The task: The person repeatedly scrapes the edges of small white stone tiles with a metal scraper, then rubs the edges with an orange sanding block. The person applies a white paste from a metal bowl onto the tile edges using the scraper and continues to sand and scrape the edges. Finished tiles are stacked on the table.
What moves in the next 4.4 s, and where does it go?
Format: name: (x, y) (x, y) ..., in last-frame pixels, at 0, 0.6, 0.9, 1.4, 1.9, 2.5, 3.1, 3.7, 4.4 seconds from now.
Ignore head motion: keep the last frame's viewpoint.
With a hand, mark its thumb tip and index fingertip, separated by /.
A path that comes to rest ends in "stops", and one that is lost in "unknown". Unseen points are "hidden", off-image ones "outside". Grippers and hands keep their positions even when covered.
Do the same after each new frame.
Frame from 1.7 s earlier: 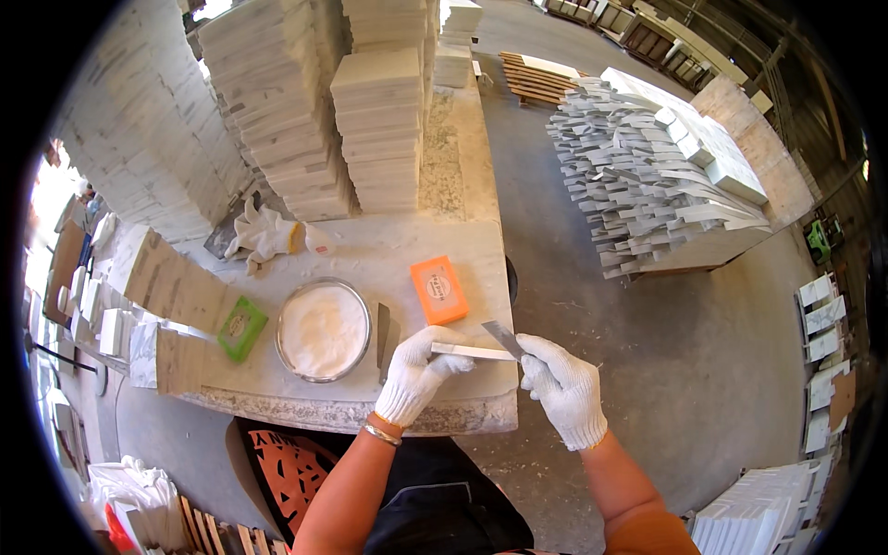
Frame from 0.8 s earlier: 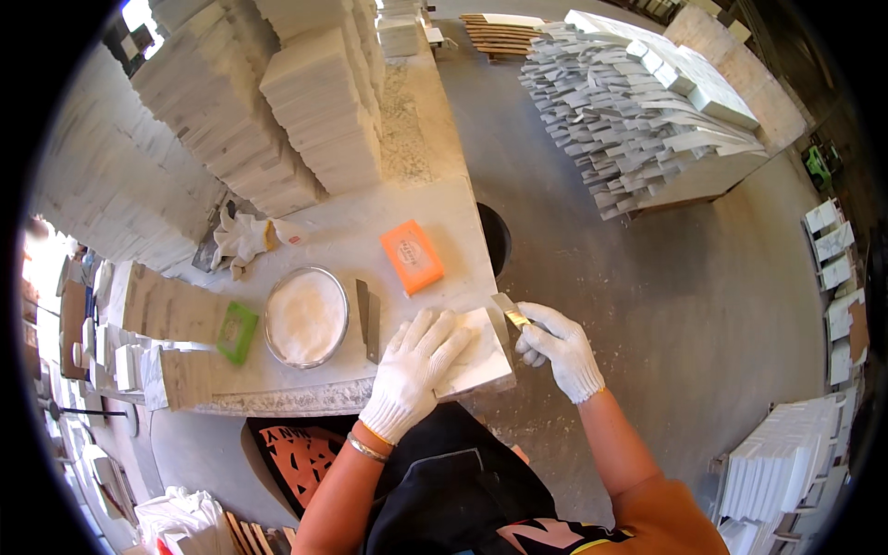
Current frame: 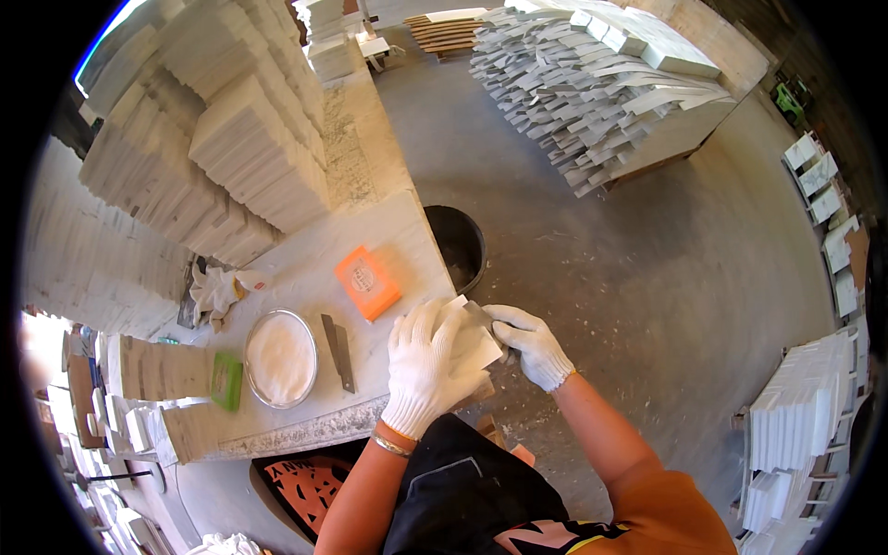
metal scraper: (480, 316) (481, 333) (486, 349) (482, 346) (486, 348) (490, 339) (512, 366) (509, 354) (503, 350)
right hand: (496, 325)/(483, 313) (491, 333)/(473, 324) (496, 347)/(474, 340) (489, 346)/(470, 336) (495, 349)/(472, 340) (506, 356)/(495, 343) (517, 374)/(517, 353) stops

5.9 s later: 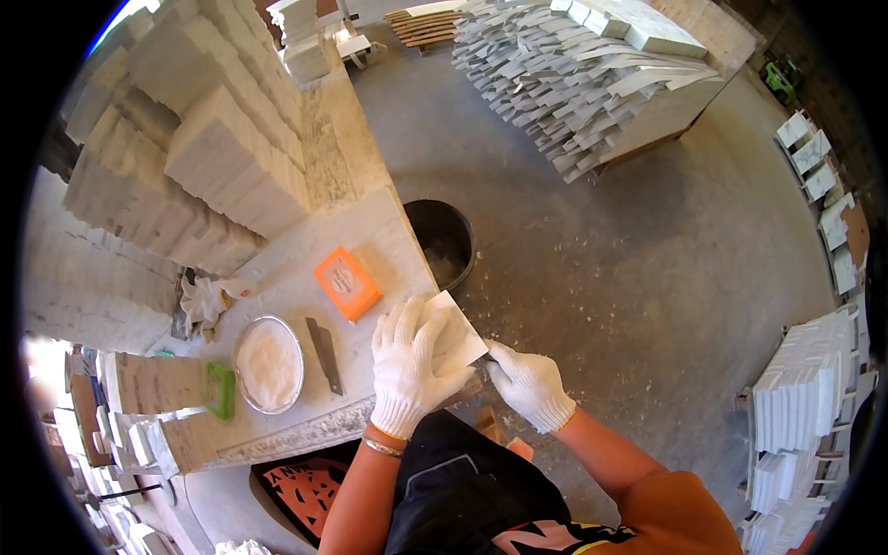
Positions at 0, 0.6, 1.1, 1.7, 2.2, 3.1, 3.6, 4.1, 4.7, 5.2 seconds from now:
white marble tile: (452, 339) (441, 341) (435, 339) (409, 351) (390, 360) (408, 353) (444, 330) stops
metal scraper: (486, 357) (495, 331) (463, 357) (455, 344) (359, 424) (293, 373) stops
orange sanding block: (348, 284) (348, 284) (348, 284) (348, 284) (348, 284) (379, 266) (504, 329) (496, 329) (493, 301) (500, 313)
left hand: (463, 372)/(444, 315) (453, 375)/(433, 319) (450, 371)/(429, 319) (424, 383)/(387, 340) (336, 420)/(351, 417) (434, 394)/(402, 344) (462, 371)/(444, 314) stops
right hand: (492, 366)/(486, 344) (523, 344)/(514, 328) (493, 359)/(483, 341) (489, 365)/(477, 334) (397, 423)/(376, 391) (386, 281)/(380, 238) (507, 337)/(504, 294) (495, 336)/(499, 292) (496, 310)/(501, 272) (501, 326)/(510, 286)

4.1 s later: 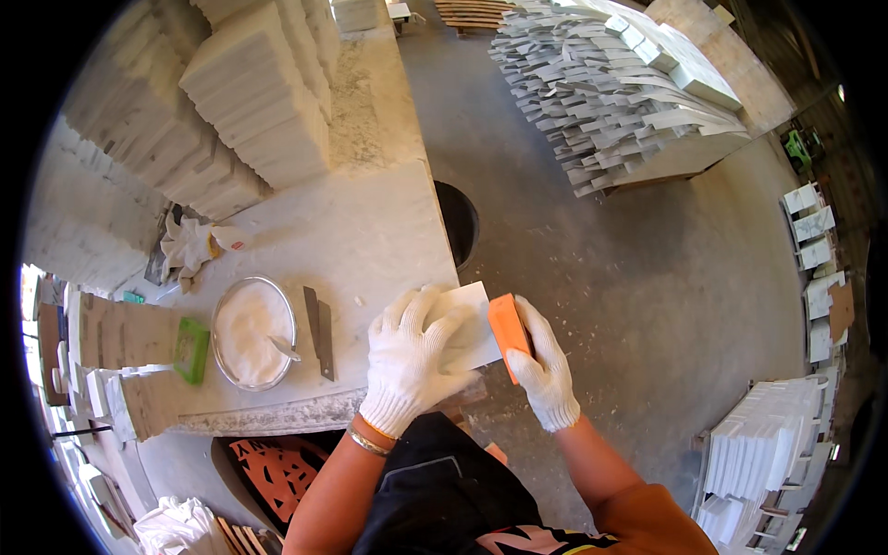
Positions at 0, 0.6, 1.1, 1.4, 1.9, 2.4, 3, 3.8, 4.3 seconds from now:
white marble tile: (466, 327) (468, 328) (467, 331) (462, 329) (468, 330) (456, 349) stops
orange sanding block: (509, 334) (511, 305) (514, 319) (501, 324) (501, 307) (521, 320) (515, 318) (513, 320) (508, 333)
left hand: (468, 374)/(460, 313) (465, 372)/(461, 312) (463, 371)/(461, 315) (464, 372)/(461, 315) (465, 370)/(454, 313) (451, 398)/(440, 321) (468, 386)/(460, 316) stops
right hand: (511, 344)/(518, 297) (517, 317)/(522, 277) (518, 333)/(528, 292) (504, 346)/(515, 291) (514, 326)/(515, 285) (534, 329)/(526, 290) (513, 328)/(528, 290) (513, 330)/(526, 291) (507, 344)/(522, 298)

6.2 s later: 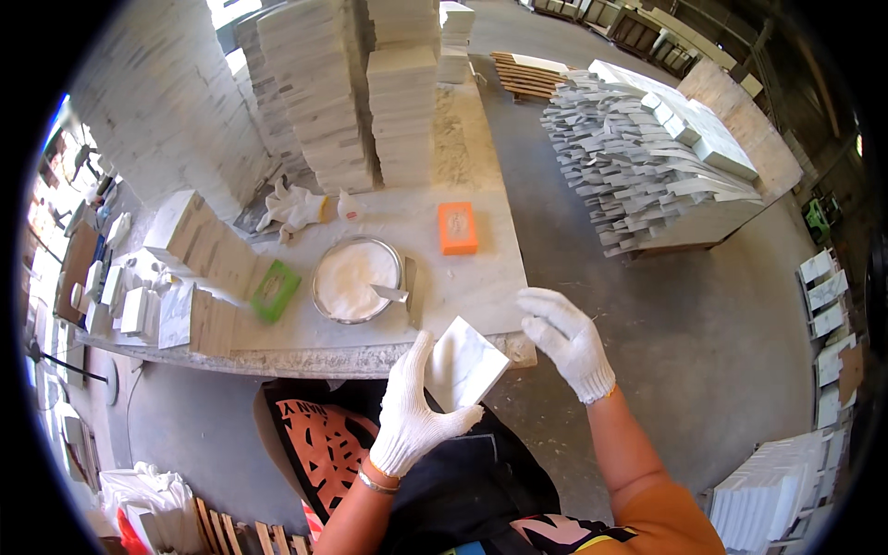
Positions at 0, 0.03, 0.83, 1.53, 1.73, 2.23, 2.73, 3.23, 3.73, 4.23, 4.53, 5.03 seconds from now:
white marble tile: (463, 365) (462, 369) (446, 429) (452, 391) (459, 387) (445, 388) (416, 382) (330, 343) (210, 193) hidden hidden hidden
left hand: (474, 415)/(419, 336) (472, 418)/(416, 339) (393, 417)/(475, 399) (458, 433)/(418, 375) (433, 426)/(395, 373) (374, 391)/(421, 392) (375, 394)/(395, 386) (299, 371)/(316, 366) (296, 367)/(323, 368) (315, 389)/(344, 389) (305, 390)/(334, 390) (311, 387)/(339, 380)
right hand: (523, 332)/(520, 303) (524, 330)/(521, 304) (453, 422)/(449, 362) (456, 402)/(452, 364) (480, 385)/(463, 355) (471, 373)/(446, 352) (444, 364)/(431, 345) (372, 386)/(338, 356) (251, 193)/(223, 173) outside outside (288, 4)/(272, 13)

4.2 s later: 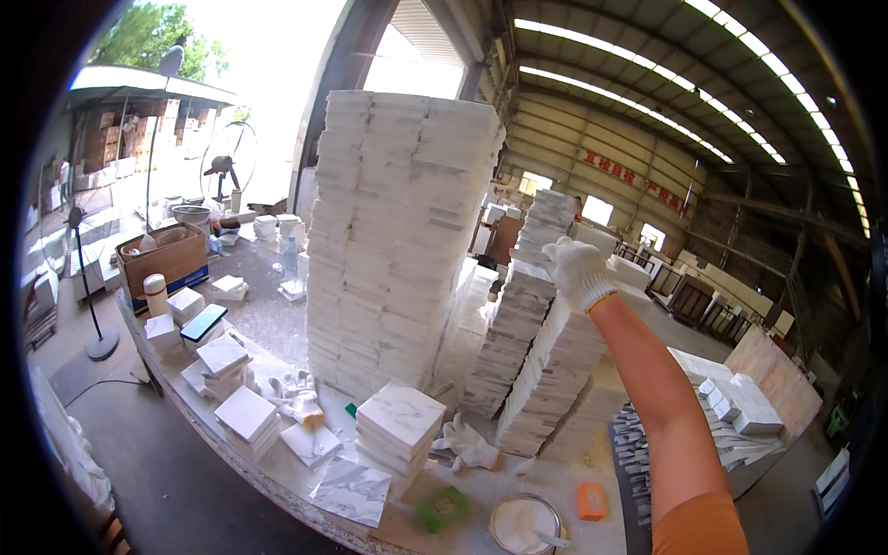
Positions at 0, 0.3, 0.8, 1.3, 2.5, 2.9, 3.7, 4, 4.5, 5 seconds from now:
grey-veined marble tile: (351, 493) (351, 493) (351, 493) (351, 493) (351, 493) (351, 493) outside outside outside outside
left hand: outside outside outside outside outside (375, 524)/(307, 484) outside/(407, 551) outside outside outside
right hand: (550, 260)/(553, 257) (551, 269)/(551, 267) (545, 273)/(522, 265) (544, 271)/(521, 259) (529, 452)/(519, 416) outside/(517, 547) outside/(455, 549) outside outside outside

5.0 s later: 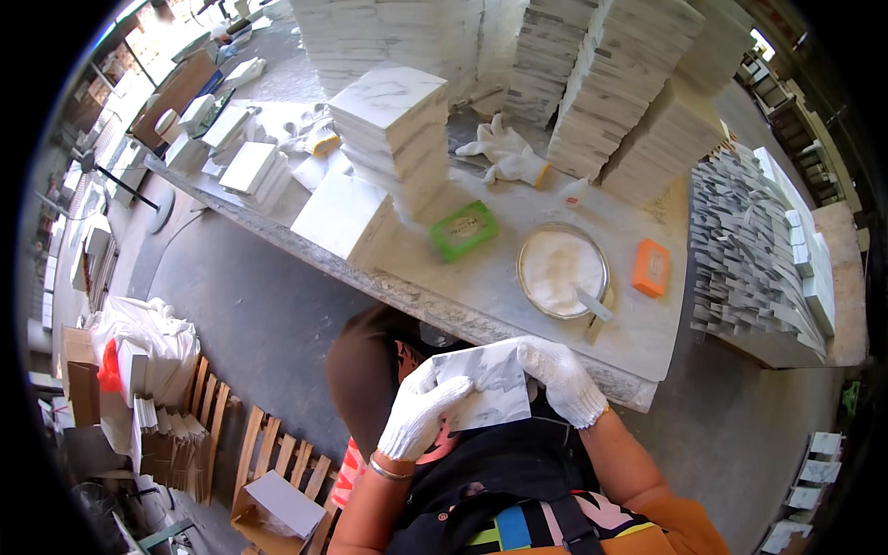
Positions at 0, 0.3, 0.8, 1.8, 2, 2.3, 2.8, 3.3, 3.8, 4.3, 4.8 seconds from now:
metal scraper: (592, 304) (592, 304) (594, 304) (578, 287) (579, 289) (576, 291) (580, 285) (576, 298) (591, 283) stops
grey-veined marble tile: (481, 386) (507, 368) (519, 330) (523, 321) stops
small glue bottle with red label: (573, 194) (573, 194) (573, 194) (573, 194) (573, 194) (573, 194) (573, 194) (573, 194) (573, 194) (558, 188) (543, 181)
left hand: (468, 383)/(470, 362) (497, 366)/(499, 347) (505, 326)/(508, 309) (507, 313)/(506, 301) stops
right hand: (521, 350)/(499, 360) (536, 352)/(524, 346) (584, 319)/(592, 295) (597, 290)/(587, 281) (602, 293)/(592, 284) (597, 294)/(589, 284) (605, 293)/(601, 280) (600, 302)/(594, 289) (603, 263)/(607, 250) (574, 206)/(572, 200) (561, 206)/(559, 168)

